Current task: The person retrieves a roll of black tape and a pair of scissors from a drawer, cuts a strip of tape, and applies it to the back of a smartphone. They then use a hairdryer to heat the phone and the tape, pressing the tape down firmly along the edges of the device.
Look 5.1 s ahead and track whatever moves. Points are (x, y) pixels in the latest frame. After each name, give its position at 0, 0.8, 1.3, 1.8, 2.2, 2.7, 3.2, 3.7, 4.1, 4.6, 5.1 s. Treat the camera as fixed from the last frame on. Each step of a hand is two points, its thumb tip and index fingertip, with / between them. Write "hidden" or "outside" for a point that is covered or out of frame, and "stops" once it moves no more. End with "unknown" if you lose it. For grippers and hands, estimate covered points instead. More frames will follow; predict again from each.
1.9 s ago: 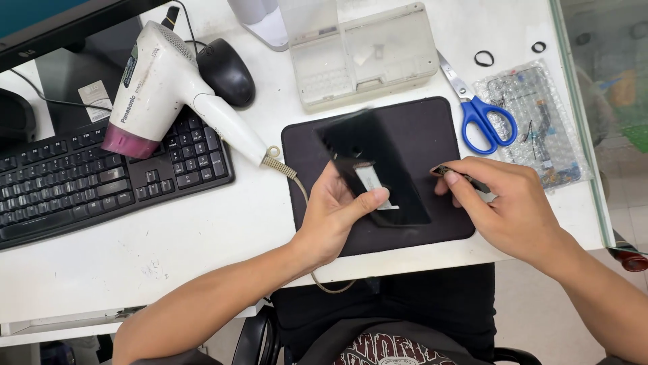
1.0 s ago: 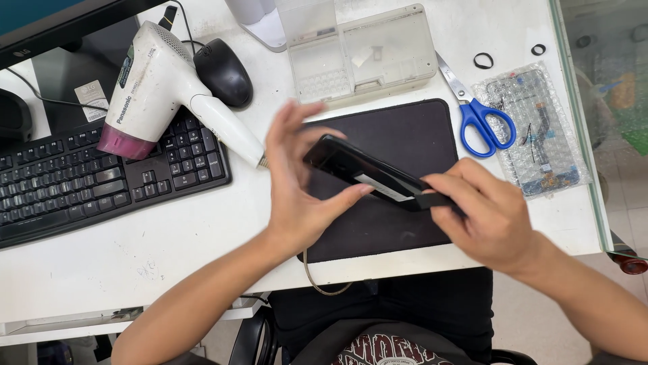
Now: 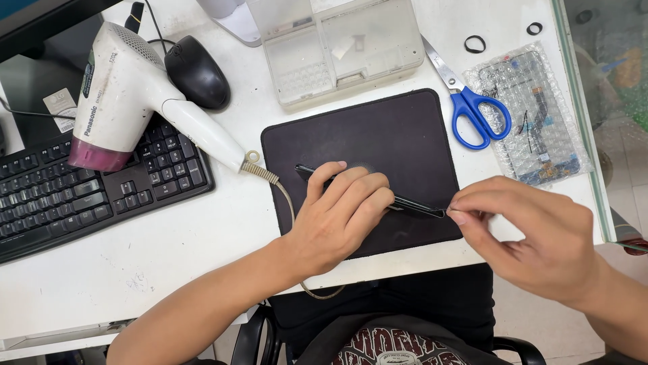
black smartphone: (371, 191) (367, 192) (364, 189) (367, 184) (365, 185) (348, 196) (349, 180) (348, 178) (349, 182) (347, 183) (351, 187)
thin black pry tool with gold markings: (462, 214) hidden hidden hidden hidden (408, 209) (412, 203) (413, 202) (417, 207) (413, 209) (410, 213)
left hand: (381, 204)/(387, 193) (398, 212)/(389, 204) (402, 208)/(395, 199) (406, 209)/(398, 197) (405, 214)/(406, 183) (375, 263)/(390, 200) (382, 246)/(379, 185) (381, 243)/(377, 183) (383, 247)/(377, 184) (384, 245)/(375, 184) (387, 254)/(387, 182)
right hand: (457, 212)/(461, 199) (429, 215)/(432, 205) (433, 214)/(433, 204) (472, 231)/(468, 221) (438, 218)/(452, 209) (398, 212)/(408, 218) (394, 210)/(402, 220) (395, 211)/(401, 219) (396, 217)/(402, 225) (398, 221)/(404, 228) (403, 216)/(424, 220)

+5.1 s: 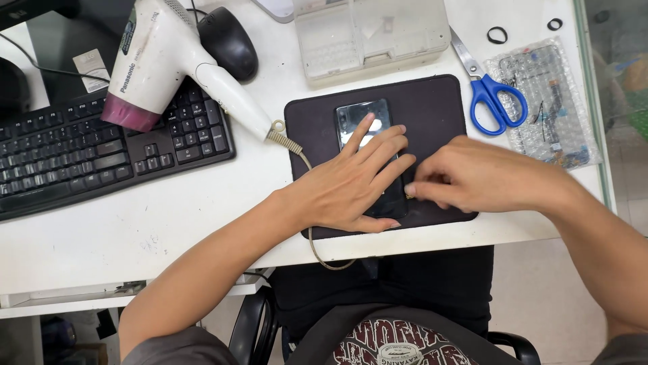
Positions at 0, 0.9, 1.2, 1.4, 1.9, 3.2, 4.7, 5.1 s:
black smartphone: (371, 158) (364, 169) (368, 169) (371, 171) (359, 175) (347, 156) (358, 166) (353, 162)
white and purple hair dryer: (158, 56) (292, 55) (568, 90) (559, 110) (571, 74) (608, 88) (552, 107) (558, 102)
blue-handled scissors: (485, 86) (485, 86) (485, 86) (485, 86) (485, 86) (437, 157) (75, 115) (75, 115)
left hand: (400, 227)/(406, 158) (307, 308)/(300, 290) (367, 236)/(395, 183) (345, 250)/(410, 191) (342, 239)/(395, 192) (436, 167)/(428, 158) (349, 228)/(407, 184) (340, 221)/(392, 172)
right hand: (417, 194)/(436, 200) (393, 124)/(421, 49) (594, 185)/outside (608, 186)/outside (605, 165)/(604, 163) (602, 193)/outside (598, 189)/outside (604, 184)/outside

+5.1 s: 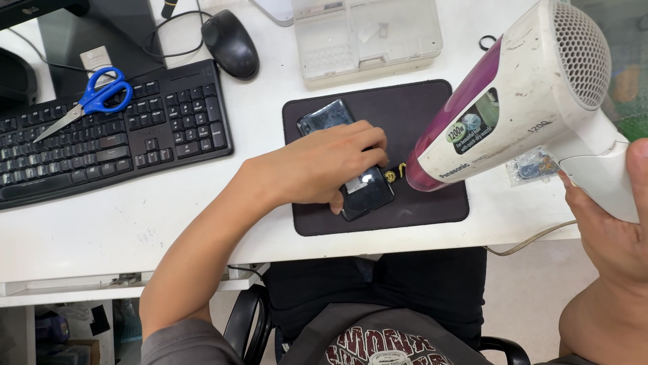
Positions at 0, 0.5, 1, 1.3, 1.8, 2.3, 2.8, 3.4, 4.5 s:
white and purple hair dryer: (524, 101) (514, 100) (512, 102) (530, 97) (535, 93) (539, 90) (545, 91) (550, 84) (549, 74)
left hand: (331, 213)/(380, 167) (337, 209)/(385, 163) (336, 210)/(383, 162) (338, 207)/(392, 161) (341, 215)/(385, 160) (339, 223)/(395, 150) (317, 192)/(356, 129) (336, 177)/(312, 159) (318, 201)/(353, 124)
right hand: (575, 182)/(617, 145) (571, 174)/(617, 144) (568, 171)/(621, 141) (574, 179)/(620, 143) (570, 177)/(613, 138) (569, 168)/(583, 135) (575, 163)/(576, 134) (582, 169)/(583, 144) (580, 158)/(579, 129)

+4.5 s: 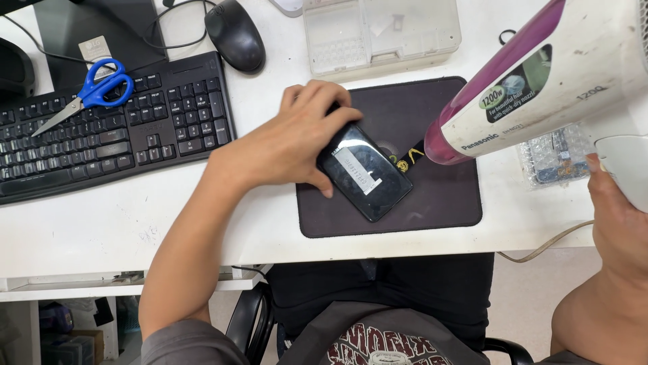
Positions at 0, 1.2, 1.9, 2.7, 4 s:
thin black pry tool with gold markings: (412, 157) (412, 157) (412, 157) (412, 157) (425, 160)
white and purple hair dryer: (567, 71) (563, 51) (528, 51) (551, 9) (537, 8)
left hand: (324, 199)/(361, 120) (327, 122)/(321, 110) (340, 211)/(382, 137) (341, 217)/(375, 157) (345, 157)/(332, 89)
right hand: (596, 158)/(596, 129) (589, 144)/(597, 108) (560, 129)/(611, 94) (566, 83)/(583, 65) (401, 167)/(402, 171)

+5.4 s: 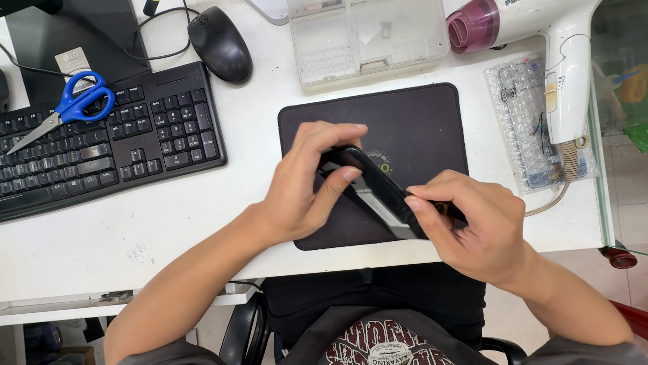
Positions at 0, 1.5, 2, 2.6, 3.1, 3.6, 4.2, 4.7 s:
black smartphone: (373, 193) (381, 209) (370, 202) (372, 189) (360, 190) (358, 191) (352, 193) (352, 194)
thin black pry tool with gold markings: (443, 208) (431, 195) (424, 168) (418, 154) (415, 151) (420, 146) (412, 160) (410, 158)
left hand: (357, 171)/(359, 132) (372, 190)/(370, 149) (364, 165)/(374, 133) (389, 192)/(368, 107) (376, 187)/(371, 106) (377, 188)/(376, 114) (375, 185)/(372, 121) (373, 182)/(372, 122)
right hand: (412, 199)/(420, 191) (403, 193)/(408, 187) (402, 174)/(399, 177) (392, 157)/(395, 156) (388, 148)/(390, 156) (395, 145)/(397, 154) (387, 165)/(387, 174) (394, 161)/(395, 176)

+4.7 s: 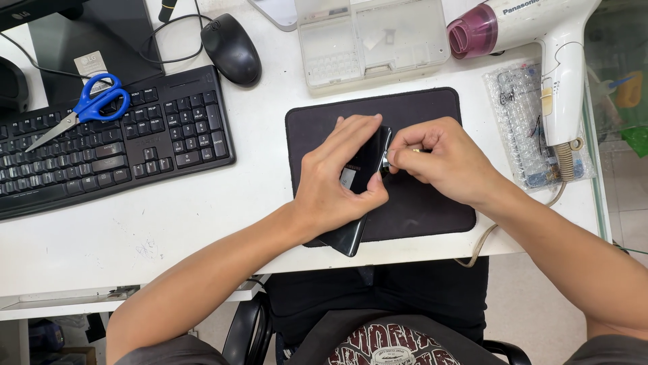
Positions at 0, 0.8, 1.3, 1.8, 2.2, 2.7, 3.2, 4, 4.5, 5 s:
black smartphone: (356, 189) (357, 188) (358, 189) (365, 195) (384, 217) (367, 181) (368, 183) (370, 181) (366, 189) (367, 196)
thin black pry tool with gold markings: (413, 154) (416, 150) (412, 155) (416, 161) (448, 116) (425, 150) (423, 152) (422, 157) (423, 150) (419, 138)
left hand: (377, 178)/(377, 118) (378, 173)/(382, 121) (384, 189)/(373, 112) (390, 195)/(379, 125) (408, 214)/(397, 143) (390, 170)/(366, 109) (391, 175)/(367, 113) (394, 175)/(366, 113) (393, 176)/(372, 119) (396, 185)/(380, 132)
right hand: (397, 158)/(398, 172) (395, 152)/(393, 165) (390, 153)/(389, 164) (391, 159)/(394, 167) (437, 106)/(430, 123) (401, 147)/(397, 152) (399, 149)/(398, 158) (393, 148)/(394, 161) (392, 146)/(395, 165) (399, 141)/(402, 157)

